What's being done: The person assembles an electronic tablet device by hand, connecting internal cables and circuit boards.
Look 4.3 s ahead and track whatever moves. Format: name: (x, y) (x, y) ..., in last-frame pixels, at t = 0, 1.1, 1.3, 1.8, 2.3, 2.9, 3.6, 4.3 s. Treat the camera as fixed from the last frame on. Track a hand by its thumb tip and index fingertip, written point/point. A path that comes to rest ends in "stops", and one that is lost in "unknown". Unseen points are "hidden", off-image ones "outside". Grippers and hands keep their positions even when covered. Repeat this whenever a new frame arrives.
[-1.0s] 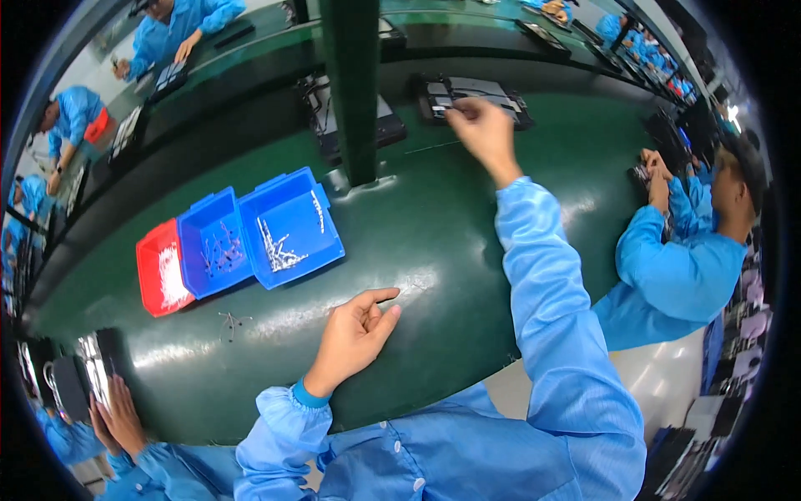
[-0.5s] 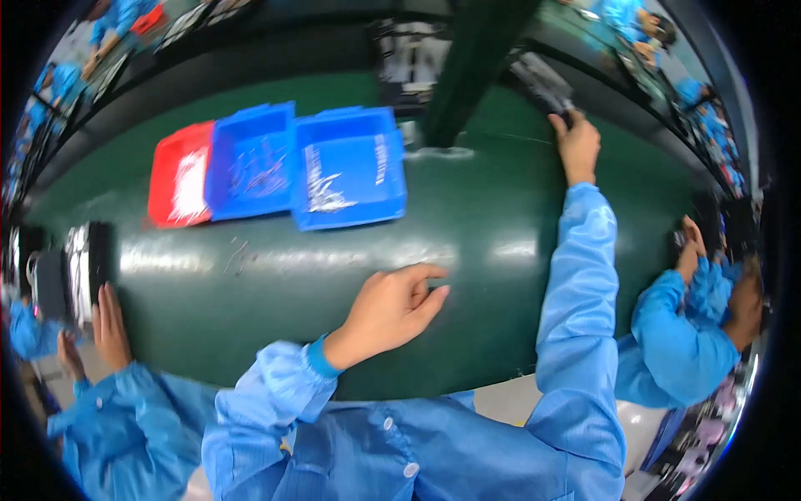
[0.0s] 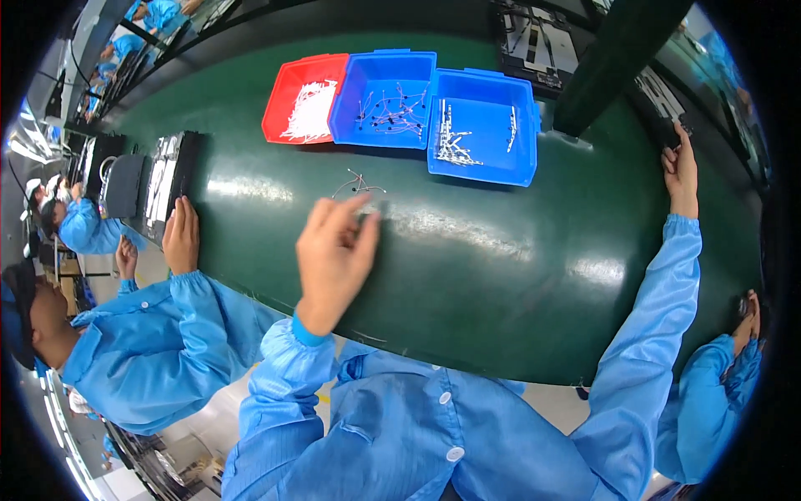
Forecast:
open black tablet with exposed circuitry: (658, 103) (536, 315) (534, 315) (503, 332) (501, 336) (500, 327) stops
thin wire with small connector: hidden (491, 274) (511, 282) (471, 280) (470, 291) (460, 281) stops
left hand: (378, 222)/(373, 200) (477, 271)/(480, 265) (505, 288)/(506, 280) (460, 286)/(462, 280) (456, 290)/(458, 284) (450, 278)/(446, 275) (453, 284)/(445, 281) (447, 281)/(443, 281)
right hand: (680, 129)/(675, 126) (585, 330)/(596, 300) (584, 245)/(600, 219) (540, 268)/(573, 244) (479, 312)/(487, 303) (472, 299)/(482, 293) stops

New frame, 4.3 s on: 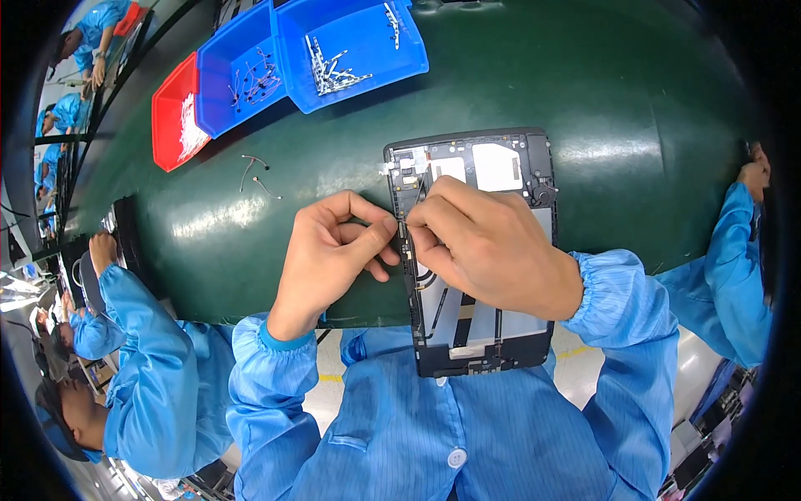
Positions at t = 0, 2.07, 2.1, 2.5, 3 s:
small silver-white strip: hidden hidden hidden (321, 60) (325, 97)
left hand: (390, 224)/(389, 226) (381, 186)/(384, 184) (372, 181)/(376, 179) (310, 72)/(314, 76) (325, 147)/(325, 124)
right hand: (430, 236)/(430, 228) (351, 56)/(352, 49) (349, 56)/(353, 49) (340, 56)/(350, 55) (340, 79)/(347, 96)

